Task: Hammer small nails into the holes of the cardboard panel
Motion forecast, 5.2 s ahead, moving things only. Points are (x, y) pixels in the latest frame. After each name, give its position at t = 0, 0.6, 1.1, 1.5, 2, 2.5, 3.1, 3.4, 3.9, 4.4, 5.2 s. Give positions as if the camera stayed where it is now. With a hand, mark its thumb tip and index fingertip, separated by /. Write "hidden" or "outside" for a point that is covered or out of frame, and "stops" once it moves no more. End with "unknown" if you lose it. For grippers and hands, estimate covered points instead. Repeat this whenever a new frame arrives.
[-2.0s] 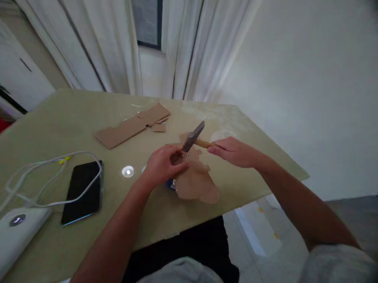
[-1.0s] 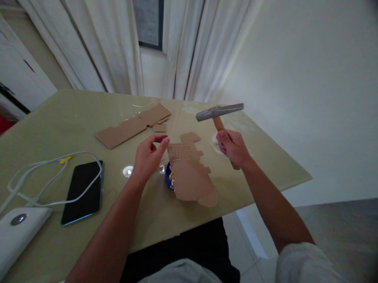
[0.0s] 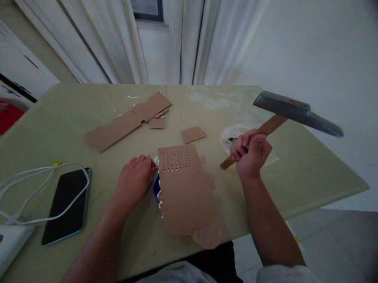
small metal nail: hidden (147, 148) (179, 163) (181, 165) (178, 164) stops
left hand: (152, 167)/(153, 171) (147, 149)/(147, 149) (175, 163)/(176, 160) (176, 164)/(177, 163) stops

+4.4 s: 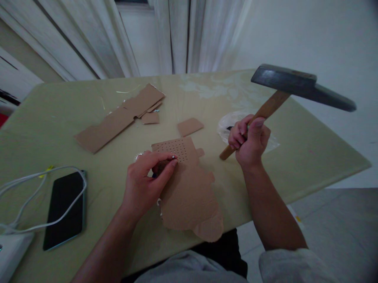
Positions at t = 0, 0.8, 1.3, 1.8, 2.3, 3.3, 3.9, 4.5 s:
small metal nail: (175, 158) (174, 158) (157, 154) (159, 158) (160, 159) (176, 158) stops
left hand: (173, 161)/(176, 159) (171, 160)/(173, 158) (160, 153)/(152, 155) (160, 156)/(153, 157) (160, 156)/(154, 157) (174, 160)/(176, 156) (176, 160)/(182, 158) (176, 161)/(183, 158)

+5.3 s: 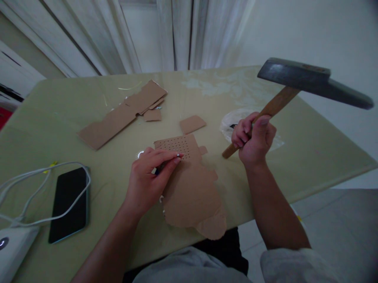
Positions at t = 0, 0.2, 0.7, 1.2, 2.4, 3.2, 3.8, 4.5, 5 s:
wooden-handled hammer: (283, 97) (283, 97) (279, 98) (273, 103) (277, 101) (214, 130) (198, 146) (202, 133) (199, 144)
right hand: (268, 113)/(248, 133) (267, 113)/(249, 134) (264, 115)/(245, 133) (261, 118)/(243, 135) (264, 114)/(246, 132) (216, 141)/(228, 153) (212, 158)/(241, 161) (212, 154)/(242, 154) (211, 159)/(239, 159)

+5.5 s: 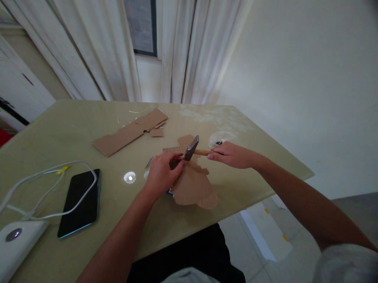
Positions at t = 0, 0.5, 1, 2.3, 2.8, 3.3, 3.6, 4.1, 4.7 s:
wooden-handled hammer: (197, 151) (198, 147) (199, 143) (230, 122) (242, 125) stops
left hand: (182, 161)/(184, 156) (182, 161)/(184, 160) (187, 165)/(185, 149) (167, 146)/(167, 149) (176, 153)/(175, 160) unknown
right hand: (205, 156)/(220, 161) (206, 153)/(222, 158) (205, 150)/(221, 158) (227, 127)/(221, 141) (238, 130)/(227, 141) stops

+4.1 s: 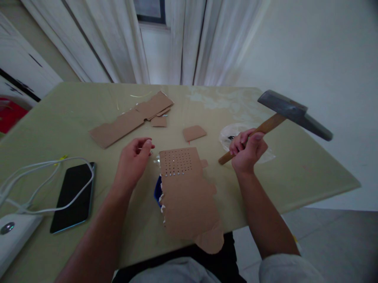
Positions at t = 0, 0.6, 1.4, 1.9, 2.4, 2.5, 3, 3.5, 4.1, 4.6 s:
small metal nail: hidden (151, 155) (178, 157) (185, 166) stops
left hand: (153, 142)/(154, 143) (148, 156)/(147, 159) (178, 157)/(179, 155) (185, 165)/(185, 166) (186, 165)/(187, 166) (186, 165)/(188, 166) stops

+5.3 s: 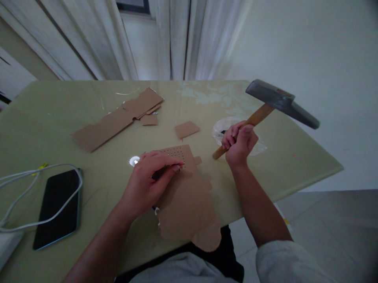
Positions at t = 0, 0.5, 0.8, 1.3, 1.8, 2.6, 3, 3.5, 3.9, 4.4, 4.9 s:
wooden-handled hammer: (263, 112) (263, 112) (262, 112) (259, 112) (216, 153) (199, 161) (200, 160) (202, 156) (203, 160) (204, 158) (199, 163)
left hand: (178, 165)/(183, 166) (178, 166)/(182, 166) (177, 165)/(181, 166) (179, 166)/(182, 167) (180, 166)/(183, 167) (180, 166)/(182, 169) (181, 166)/(182, 169) (181, 167)/(183, 169) (181, 169)/(182, 172) (186, 181)/(186, 161) (187, 182)/(187, 161)
right hand: (251, 123)/(235, 136) (251, 124)/(234, 136) (250, 123)/(234, 136) (250, 121)/(234, 136) (219, 167)/(240, 176) (207, 172)/(236, 183) (208, 174)/(236, 183) (208, 171)/(236, 182) (208, 174)/(235, 186) (207, 175)/(232, 187) (202, 175)/(228, 188)

